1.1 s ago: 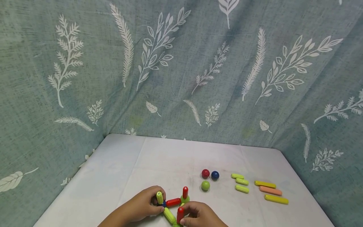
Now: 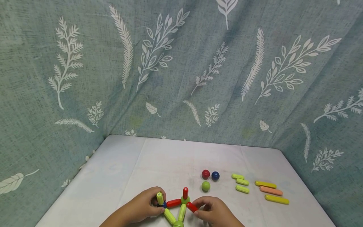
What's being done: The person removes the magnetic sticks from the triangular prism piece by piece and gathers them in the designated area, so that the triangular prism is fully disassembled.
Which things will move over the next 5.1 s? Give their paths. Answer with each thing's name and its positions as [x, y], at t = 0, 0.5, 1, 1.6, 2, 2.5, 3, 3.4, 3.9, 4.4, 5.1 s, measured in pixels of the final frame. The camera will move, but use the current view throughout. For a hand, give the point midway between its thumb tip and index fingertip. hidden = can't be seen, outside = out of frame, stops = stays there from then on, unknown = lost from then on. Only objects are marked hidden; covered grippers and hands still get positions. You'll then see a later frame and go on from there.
short red magnetic stick: [192, 208] [206, 204] [220, 199] [237, 197] [244, 196] stops
short red magnetic stick: [185, 193] [185, 193] [185, 193] [185, 193] [185, 193] [186, 198] [185, 200] [187, 200] [189, 200] stops
short lime green magnetic stick: [160, 199] [160, 199] [160, 199] [160, 199] [160, 199] [160, 197] [160, 196] [161, 195] [164, 191] [169, 187] [170, 186]
dark blue magnetic ball: [164, 205] [164, 205] [164, 205] [164, 205] [164, 204] [163, 204] [163, 205] [164, 204] [165, 200] [169, 196] [171, 194]
left hand: [158, 205] [158, 205] [159, 205] [159, 204] [159, 204] [158, 204] [158, 204] [160, 203] [159, 198] [160, 201] [163, 213]
right hand: [186, 209] [199, 205] [214, 202] [231, 199] [237, 198] [240, 196] [235, 191] [209, 197] [190, 199] [185, 201] [180, 207]

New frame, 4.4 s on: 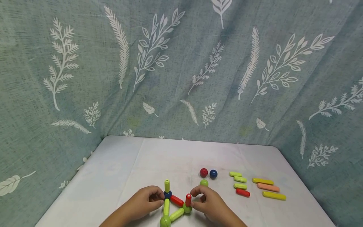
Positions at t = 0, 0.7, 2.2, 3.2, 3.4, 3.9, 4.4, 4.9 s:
short red magnetic stick: [188, 201] [188, 201] [188, 199] [215, 197] [220, 198] [236, 198] [243, 198] [244, 198]
short lime green magnetic stick: [167, 186] [168, 185] [177, 180] stops
dark blue magnetic ball: [167, 195] [169, 194] [175, 189] stops
left hand: [158, 200] [162, 212] [157, 208] stops
right hand: [183, 199] [178, 206] [181, 202] [209, 199] [214, 200] [230, 199] [238, 198] [239, 198]

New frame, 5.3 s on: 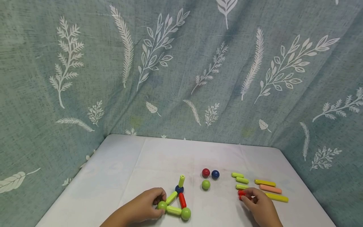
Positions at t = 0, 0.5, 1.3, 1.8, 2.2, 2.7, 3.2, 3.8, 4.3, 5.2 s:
short lime green magnetic stick: [181, 182] [184, 184] [186, 187] [189, 192] [185, 193] [184, 194] [185, 192] [186, 192] [188, 192] [206, 190]
dark blue magnetic ball: [179, 190] [181, 192] [184, 195] [184, 199] stops
short red magnetic stick: [183, 201] [183, 204] [182, 207] [182, 211] stops
right hand: [235, 195] [214, 201] [188, 195] [180, 198] [177, 196] [177, 195] [176, 194] [177, 193] [180, 193] [199, 191]

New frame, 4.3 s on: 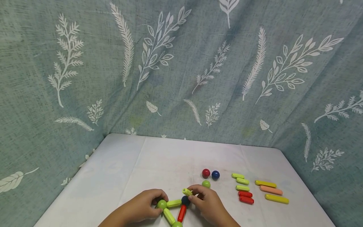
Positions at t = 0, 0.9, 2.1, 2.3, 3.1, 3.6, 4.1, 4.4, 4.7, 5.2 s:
short lime green magnetic stick: [188, 192] [206, 191] [232, 195] [234, 196] [246, 201] [248, 202] stops
right hand: [180, 194] [199, 192] [225, 196] [227, 197] [239, 203] [241, 205] [243, 207] [242, 207] [242, 206] [225, 200]

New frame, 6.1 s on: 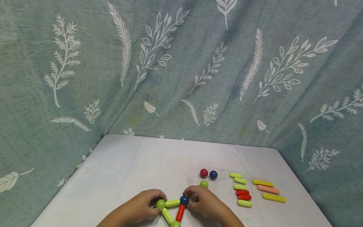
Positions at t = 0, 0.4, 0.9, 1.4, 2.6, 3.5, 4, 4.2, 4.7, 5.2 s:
dark blue magnetic ball: [184, 201] [184, 201] [185, 201] [185, 202] [195, 196] [215, 181] stops
right hand: [178, 200] [175, 203] [174, 203] [173, 204] [185, 197] [207, 180] [208, 182] [208, 183] [208, 182] [197, 190]

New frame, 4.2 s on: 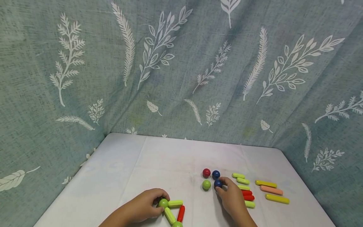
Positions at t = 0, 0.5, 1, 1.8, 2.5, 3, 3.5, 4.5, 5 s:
short red magnetic stick: [181, 214] [181, 214] [182, 211] [181, 206] [182, 214] [182, 216] [188, 218] [191, 219] [201, 214]
right hand: [210, 183] [211, 182] [200, 190] [179, 220] [177, 212] [177, 214] [182, 216] [185, 217] [194, 213]

